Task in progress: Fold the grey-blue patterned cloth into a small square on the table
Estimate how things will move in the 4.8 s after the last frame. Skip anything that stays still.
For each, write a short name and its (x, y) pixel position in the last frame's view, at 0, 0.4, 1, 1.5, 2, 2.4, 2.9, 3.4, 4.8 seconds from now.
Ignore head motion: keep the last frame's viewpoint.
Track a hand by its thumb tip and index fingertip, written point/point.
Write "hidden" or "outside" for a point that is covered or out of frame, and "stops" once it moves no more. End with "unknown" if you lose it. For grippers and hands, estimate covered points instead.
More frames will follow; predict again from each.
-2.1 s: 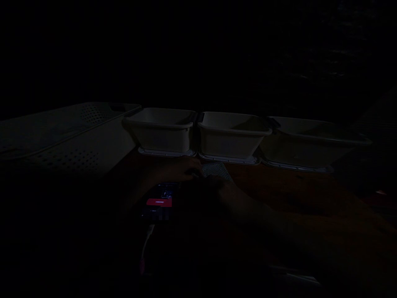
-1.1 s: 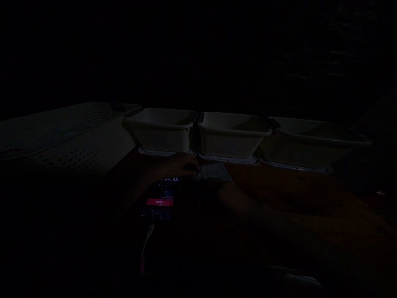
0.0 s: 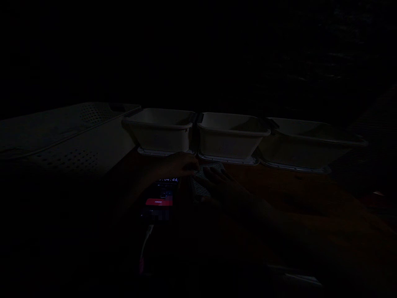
right hand: (201, 201)/(196, 177) (200, 193)/(199, 170) (199, 198)/(197, 173) (201, 192)/(207, 167) (198, 202)/(203, 171) (193, 212)/(196, 175) (192, 224)/(190, 183) (191, 230)/(186, 188) (206, 187)/(210, 164)

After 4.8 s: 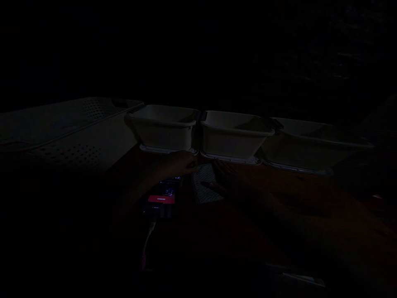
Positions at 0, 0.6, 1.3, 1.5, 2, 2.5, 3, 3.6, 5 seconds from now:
right hand: (208, 185)/(212, 163) (204, 193)/(211, 164) (202, 200)/(206, 168) (201, 203)/(205, 170) (198, 207)/(199, 171) (207, 187)/(211, 162) (201, 196)/(207, 167) (198, 210)/(198, 173) (201, 194)/(190, 177)

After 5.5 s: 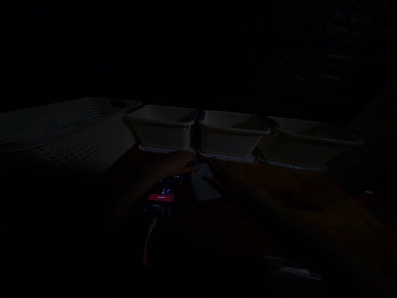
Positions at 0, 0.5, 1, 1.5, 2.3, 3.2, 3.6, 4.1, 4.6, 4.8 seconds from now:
right hand: (207, 180)/(209, 163) (203, 187)/(204, 165) (200, 197)/(202, 168) (196, 210)/(194, 174) (195, 223)/(185, 183) (204, 183)/(206, 163) (200, 195)/(201, 168) (197, 201)/(197, 172) (193, 216)/(187, 183) (197, 212)/(183, 195)

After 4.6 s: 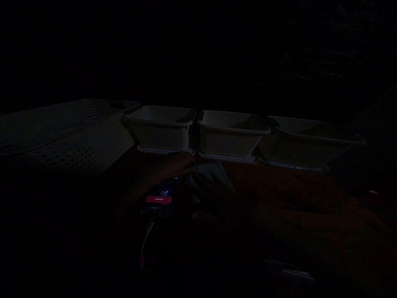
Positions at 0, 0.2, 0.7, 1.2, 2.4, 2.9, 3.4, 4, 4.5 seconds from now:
right hand: (192, 219)/(186, 184) (195, 215)/(181, 197) (205, 185)/(203, 167) (201, 192)/(202, 169) (202, 189)/(200, 171) (202, 191)/(202, 172) (202, 191)/(200, 171) (199, 193)/(202, 170) (198, 200)/(201, 170)

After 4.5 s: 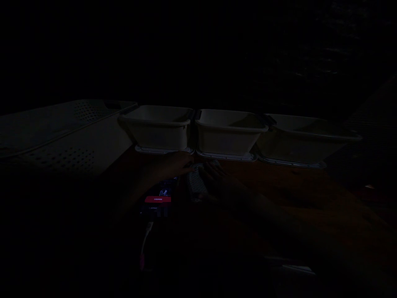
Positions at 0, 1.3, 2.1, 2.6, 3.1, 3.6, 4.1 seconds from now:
right hand: (197, 199)/(200, 169) (211, 180)/(203, 175) unknown

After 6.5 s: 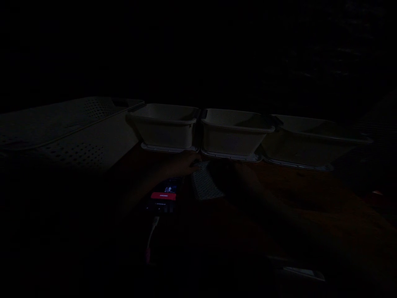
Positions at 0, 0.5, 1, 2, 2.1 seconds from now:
grey-blue patterned cloth: (211, 180) (211, 179) (215, 176) (215, 168) (215, 168)
left hand: (200, 168)/(203, 164) (203, 167)/(205, 163) (206, 159)/(206, 152) (208, 149)/(203, 155) (208, 148)/(205, 153)

